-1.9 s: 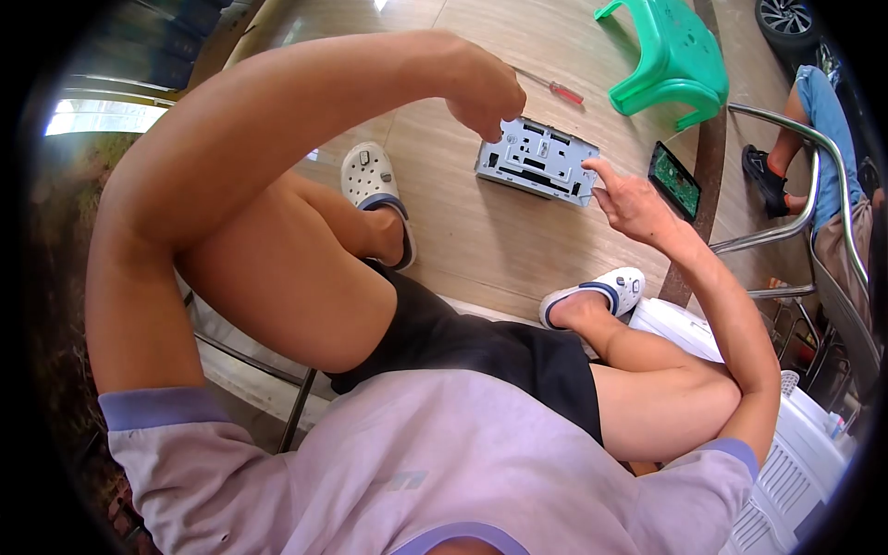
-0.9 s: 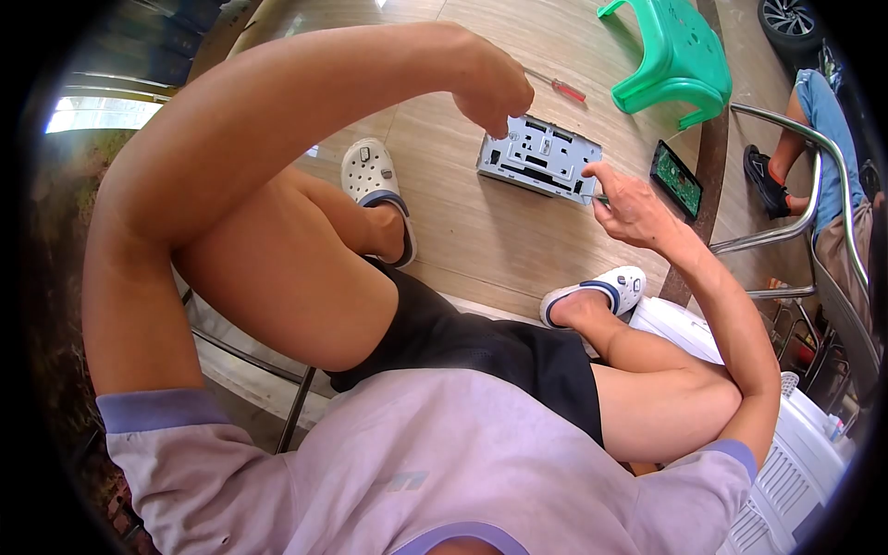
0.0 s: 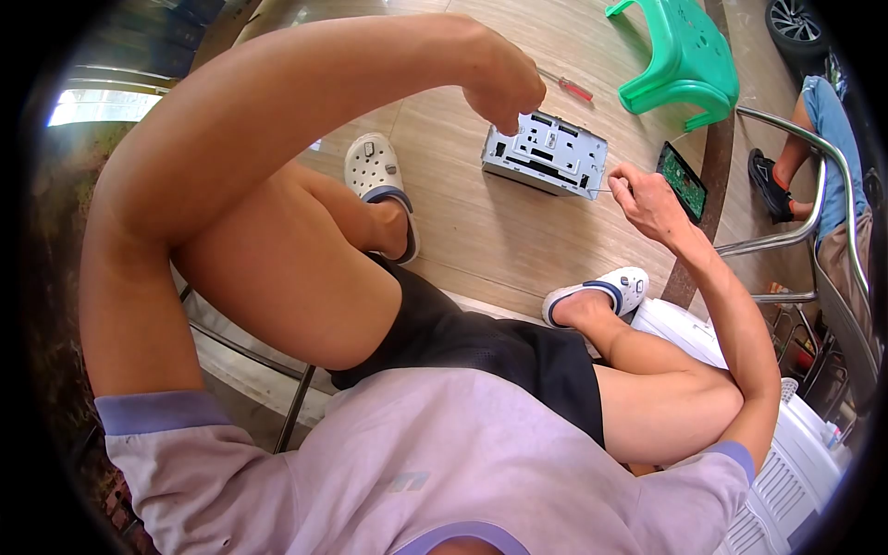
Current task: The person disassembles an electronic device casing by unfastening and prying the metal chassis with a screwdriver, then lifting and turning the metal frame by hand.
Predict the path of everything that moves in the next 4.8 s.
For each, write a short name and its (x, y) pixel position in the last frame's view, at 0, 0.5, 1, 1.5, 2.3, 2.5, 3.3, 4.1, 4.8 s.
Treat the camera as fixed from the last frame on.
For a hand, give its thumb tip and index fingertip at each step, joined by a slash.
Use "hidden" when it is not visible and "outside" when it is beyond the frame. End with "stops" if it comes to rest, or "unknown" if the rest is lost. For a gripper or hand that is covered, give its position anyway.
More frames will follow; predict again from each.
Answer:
silver metal car stereo chassis: (545, 155) (545, 155) (545, 155) (555, 149) (565, 160) stops
left hand: (508, 129)/(515, 105) (508, 129)/(511, 105) (509, 129)/(513, 107) (510, 130)/(506, 115) (493, 150)/(490, 131) stops
right hand: (614, 188)/(617, 179) (614, 191)/(615, 179) (615, 185)/(617, 178) (610, 193)/(610, 183) (608, 199)/(617, 190) (609, 197)/(618, 189) (607, 200)/(614, 188) (611, 199)/(617, 190) (616, 206)/(619, 192)

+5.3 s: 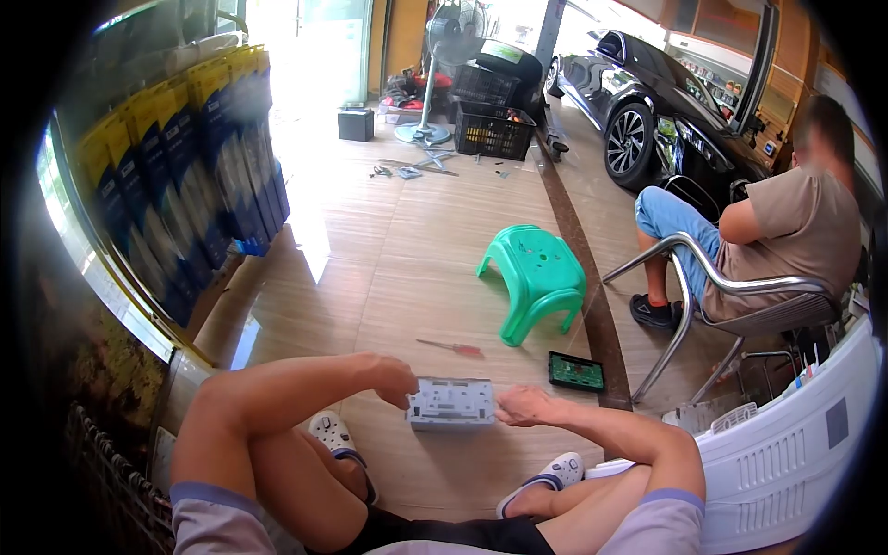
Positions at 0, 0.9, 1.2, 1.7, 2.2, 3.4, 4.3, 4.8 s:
left hand: (405, 408)/(406, 397) (485, 432)/(491, 416) (580, 552)/(623, 527) outside (567, 508)/(615, 491) (480, 381)/(526, 420) (465, 346)/(541, 414) (522, 547)/(561, 528)
right hand: (499, 413)/(508, 408) (491, 415)/(501, 408) (495, 415)/(502, 409) (487, 417)/(485, 405) (496, 411)/(500, 407) (501, 413)/(503, 407) (502, 411)/(496, 408) (513, 426)/(509, 421)

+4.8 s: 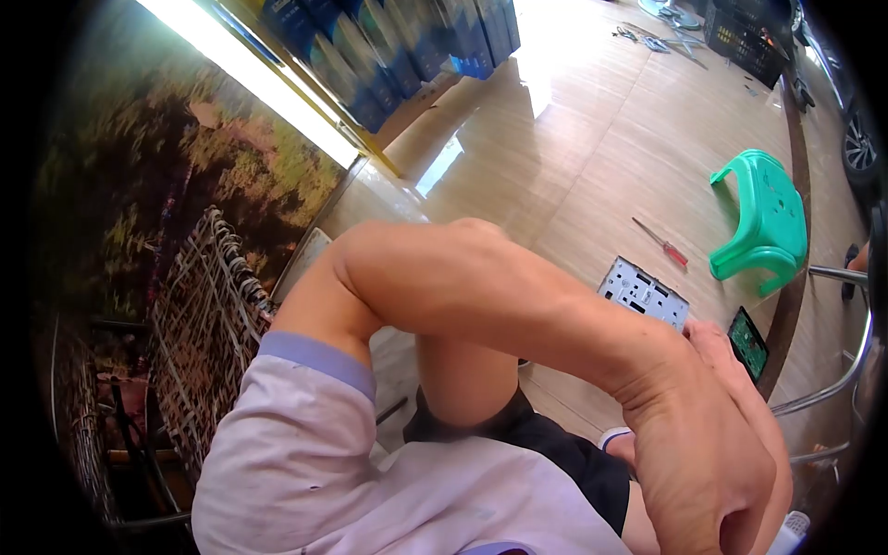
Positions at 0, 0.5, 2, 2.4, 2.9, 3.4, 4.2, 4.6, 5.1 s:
left hand: outside (719, 519)/(733, 491) (559, 422)/(568, 406) (564, 410)/(573, 396) (571, 410)/(581, 397) (573, 408)/(586, 397) (575, 415)/(591, 405) (578, 415)/(596, 404) (578, 402)/(597, 393)
right hand: (686, 370)/(684, 362) (685, 385)/(686, 378) (673, 347)/(687, 346) (674, 346)/(692, 350) (676, 335)/(689, 335) (672, 337)/(690, 344) (675, 343)/(690, 347) (679, 343)/(692, 350) (677, 341)/(684, 334)

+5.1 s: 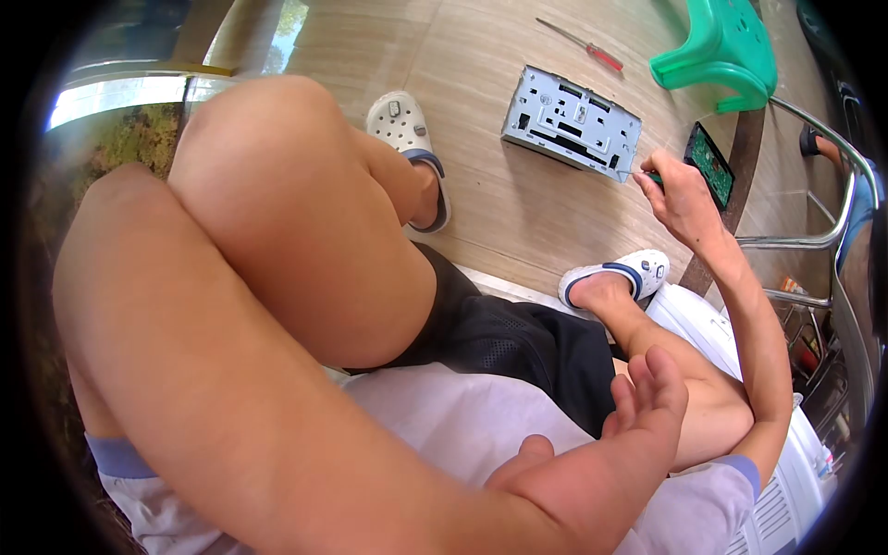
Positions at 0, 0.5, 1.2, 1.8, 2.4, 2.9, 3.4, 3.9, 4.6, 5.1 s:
left hand: (513, 382)/(546, 344) (506, 365)/(543, 326) (554, 385)/(593, 344) (541, 370)/(590, 327) (533, 363)/(587, 319) (617, 414)/(651, 370) (612, 399)/(658, 355) (593, 385)/(638, 335) (582, 404)/(596, 358) (566, 349)/(586, 302)
right hand: (641, 177)/(648, 167) (641, 177)/(646, 167) (643, 181)/(650, 175) (634, 173)/(651, 175) (642, 187)/(665, 190) (640, 180)/(662, 188) (644, 188)/(661, 190) (637, 180)/(659, 191) (646, 176)/(659, 182) (642, 180)/(653, 178)

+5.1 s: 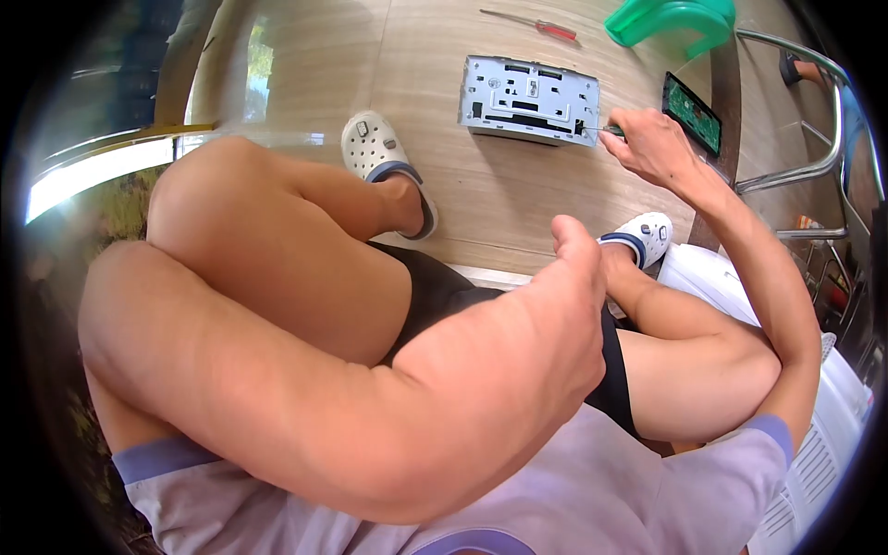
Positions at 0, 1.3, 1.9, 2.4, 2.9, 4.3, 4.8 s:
silver metal car stereo chassis: (530, 101) (530, 101) (530, 101) (530, 101) (531, 105) (531, 110) (556, 97)
green-handled screwdriver: (609, 129) (626, 140) (648, 118) (659, 129) (620, 135) (612, 109) (603, 87)
left hand: (509, 313)/(528, 259) (498, 291)/(511, 262) (530, 359)/(570, 300) (411, 94)/(409, 67) (484, 100)/(440, 109) (476, 97)/(446, 107) (496, 88)/(488, 105)
right hand: (607, 136)/(620, 131) (634, 148)/(640, 142) (659, 135)/(661, 132) (666, 151)/(660, 151) (597, 108)/(598, 124) (584, 114)/(597, 121) (600, 86)/(623, 91)

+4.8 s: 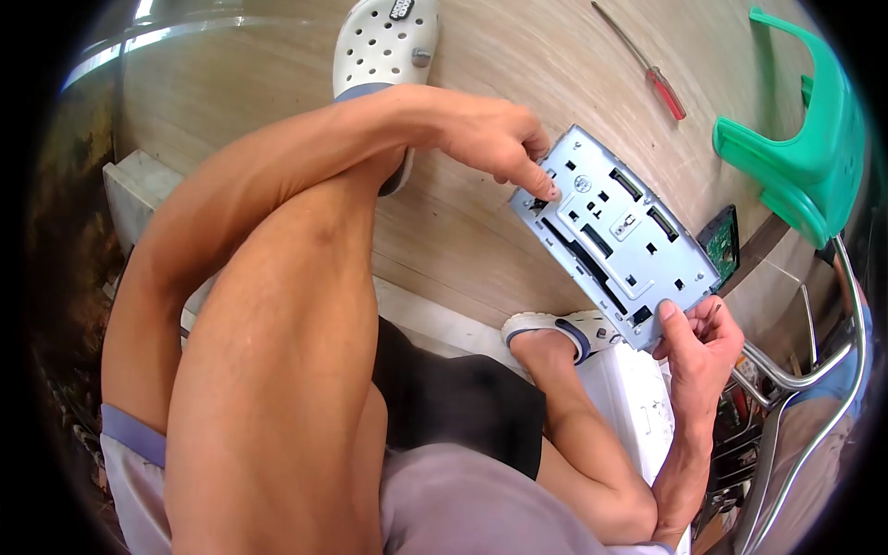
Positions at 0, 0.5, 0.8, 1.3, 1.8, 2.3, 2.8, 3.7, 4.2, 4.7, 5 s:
silver metal car stereo chassis: (615, 236) (610, 212) (598, 197) (576, 170) (565, 163) (590, 180) (600, 185) stops
green-handled screwdriver: (671, 297) (688, 291) (681, 274) (645, 205) (630, 190) (666, 316) (720, 315) (712, 276) (700, 273) (702, 272) (706, 264)
left hand: (553, 198)/(525, 183) (519, 170)/(522, 156) (494, 153)/(503, 146) (492, 107)/(519, 107) (506, 91)/(525, 95) (518, 99)/(528, 98) (519, 97)/(525, 94) (469, 58)/(481, 48) (472, 58)/(475, 47) stops
right hand: (670, 302)/(683, 328) (659, 271)/(667, 289) (638, 247)/(648, 272) (594, 186)/(622, 235) (575, 164)/(616, 216) (655, 328)/(658, 288) (713, 324)/(727, 285) (716, 283)/(715, 258) (703, 278)/(704, 259) (702, 278)/(706, 260) (715, 261)/(715, 262)

